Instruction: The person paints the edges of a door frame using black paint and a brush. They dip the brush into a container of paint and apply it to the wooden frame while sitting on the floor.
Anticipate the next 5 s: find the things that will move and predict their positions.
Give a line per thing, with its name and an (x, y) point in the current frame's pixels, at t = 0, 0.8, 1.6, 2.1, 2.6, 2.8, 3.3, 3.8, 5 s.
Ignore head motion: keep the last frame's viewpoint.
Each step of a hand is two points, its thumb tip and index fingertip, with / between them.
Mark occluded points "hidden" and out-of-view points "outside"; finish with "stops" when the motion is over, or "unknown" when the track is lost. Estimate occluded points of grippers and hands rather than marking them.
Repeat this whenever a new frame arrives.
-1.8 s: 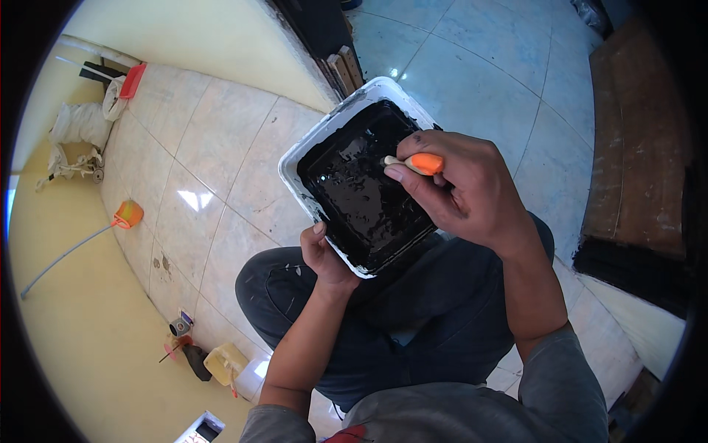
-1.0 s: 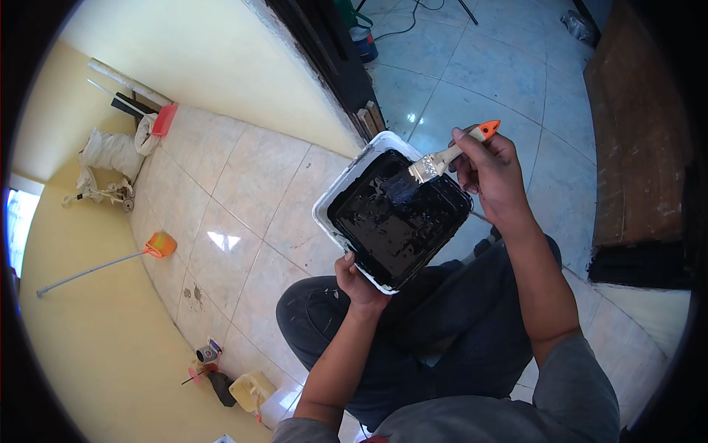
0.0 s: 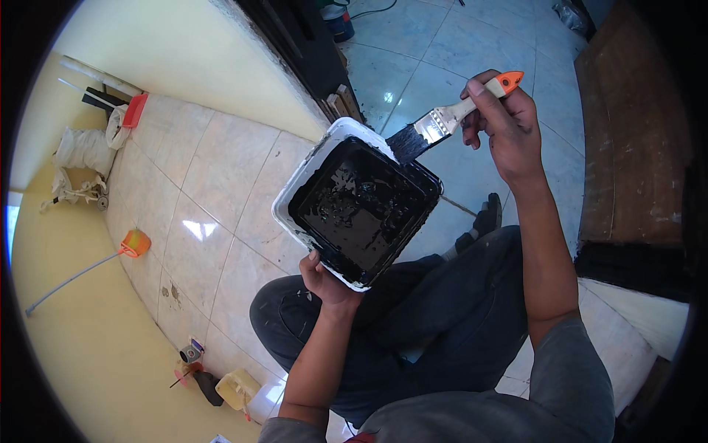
square white tub of black paint: (357, 204) (310, 212) (317, 209) (317, 209) (302, 211) (284, 212) (264, 208) stops
paintbrush with orange-tipped handle: (451, 116) (384, 67) (363, 78) (369, 77) (384, 78) (393, 88) (391, 115) (395, 103) (390, 100)
left hand: (311, 253)/(338, 219) (272, 267)/(285, 228) (278, 265)/(293, 227) (276, 265)/(295, 226) (268, 268)/(279, 226) (256, 268)/(266, 226) (246, 269)/(254, 221) (236, 269)/(247, 219) (244, 263)/(251, 215)
right hand: (475, 82)/(467, 98) (391, 52)/(394, 73) (371, 68)/(378, 84) (376, 68)/(383, 83) (387, 72)/(392, 88) (394, 82)/(395, 96) (406, 113)/(397, 117) (405, 104)/(396, 105) (399, 99)/(390, 103)

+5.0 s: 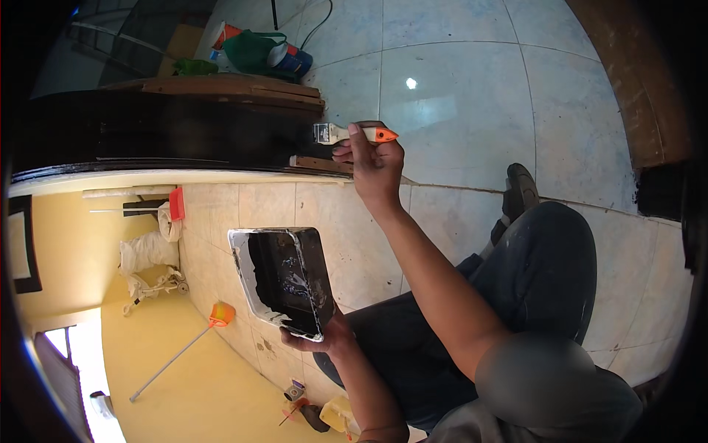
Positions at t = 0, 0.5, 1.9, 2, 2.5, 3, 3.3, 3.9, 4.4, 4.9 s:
paintbrush with orange-tipped handle: (344, 134) (324, 147) (364, 154) (369, 150) (377, 153) (364, 154) (376, 154) (365, 148) (338, 136) (350, 131)
right hand: (351, 128)/(347, 136) (321, 149)/(328, 149) (372, 149)/(369, 155) (377, 143)/(371, 150) (385, 144)/(380, 150) (374, 147)/(368, 153) (377, 150)/(375, 156) (372, 142)/(366, 147) (342, 120)/(342, 135) (346, 117)/(355, 129)

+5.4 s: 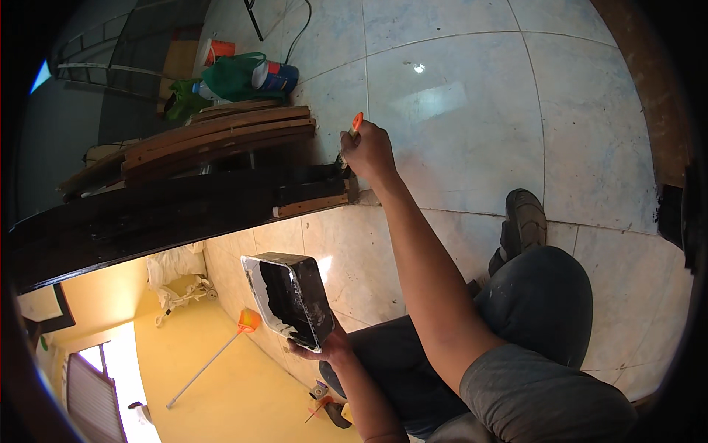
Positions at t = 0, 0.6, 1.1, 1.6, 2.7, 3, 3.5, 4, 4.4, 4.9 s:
paintbrush with orange-tipped handle: (347, 148) (349, 153) (352, 158) (373, 178) (375, 186) (379, 189) (371, 195) (372, 186) (353, 189) (377, 188)
right hand: (344, 135)/(353, 137) (343, 134)/(356, 141) (349, 143)/(357, 152) (377, 167)/(378, 180) (385, 178)/(382, 186) (389, 180)/(383, 187) (379, 186)/(374, 190) (383, 179)/(380, 185) (366, 182)/(362, 189) (385, 179)/(383, 185)

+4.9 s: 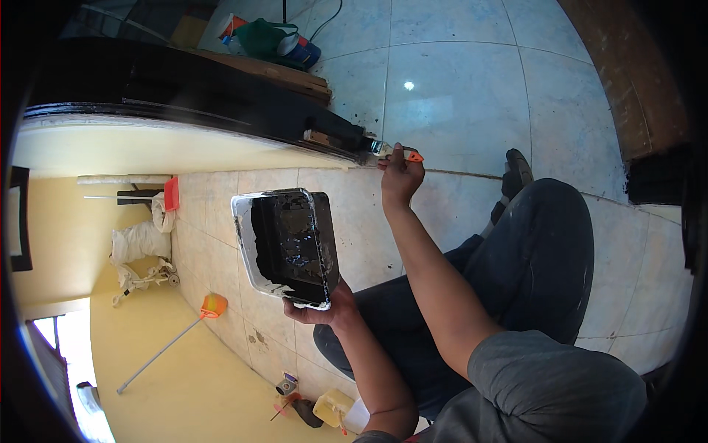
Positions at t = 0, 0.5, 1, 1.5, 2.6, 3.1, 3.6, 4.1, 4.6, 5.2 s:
paintbrush with orange-tipped handle: (387, 151) (369, 143) (355, 134) (366, 136) (364, 142) (329, 124) (310, 120) (321, 104) (311, 125) (328, 141)
right hand: (397, 143)/(393, 150) (384, 137)/(377, 144) (366, 126)/(359, 135) (382, 130)/(376, 137) (368, 139)/(365, 141) (332, 113)/(339, 121) (304, 108)/(321, 119) (314, 96)/(329, 110) (304, 113)/(321, 125) (328, 143)/(330, 138)

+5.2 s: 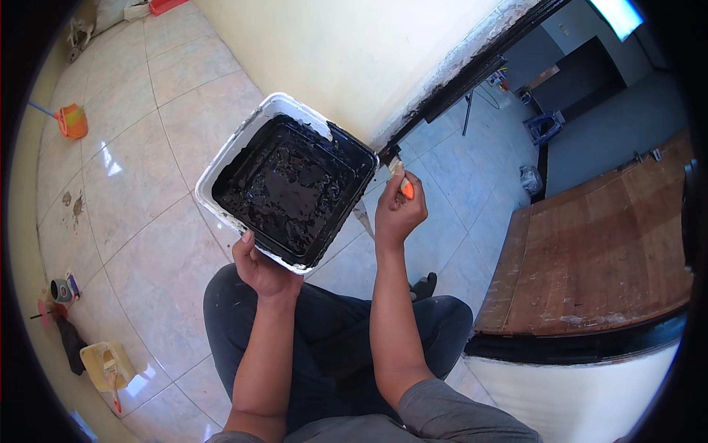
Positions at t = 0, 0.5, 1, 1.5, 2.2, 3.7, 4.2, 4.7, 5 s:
paintbrush with orange-tipped handle: (397, 172) (368, 199) (409, 168) (383, 180) (368, 196) (373, 193) (379, 188) (378, 186) (367, 192)
right hand: (397, 173)/(398, 171) (366, 198)/(370, 196) (406, 173)/(411, 171) (380, 181)/(384, 178) (368, 197)/(371, 195) (373, 196)/(377, 192) (375, 194)/(379, 189) (376, 190)/(380, 186) (370, 192)/(371, 191)

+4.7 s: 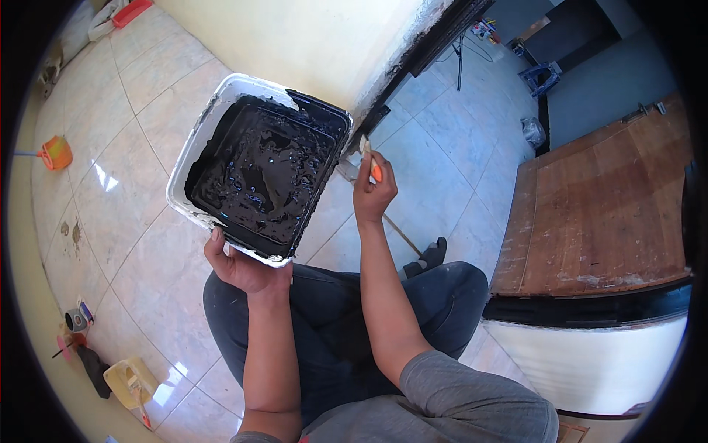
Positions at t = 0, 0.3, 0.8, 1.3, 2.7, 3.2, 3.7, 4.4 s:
paintbrush with orange-tipped handle: (367, 154) (357, 161) (357, 163) (356, 164) (365, 159) (364, 161) (360, 165) (356, 162)
right hand: (366, 158)/(370, 154) (360, 162)/(362, 160) (361, 164)/(363, 160) (360, 166)/(362, 164) (363, 164)/(369, 159) (362, 166)/(365, 163) (360, 167)/(363, 165) (357, 166)/(358, 164)

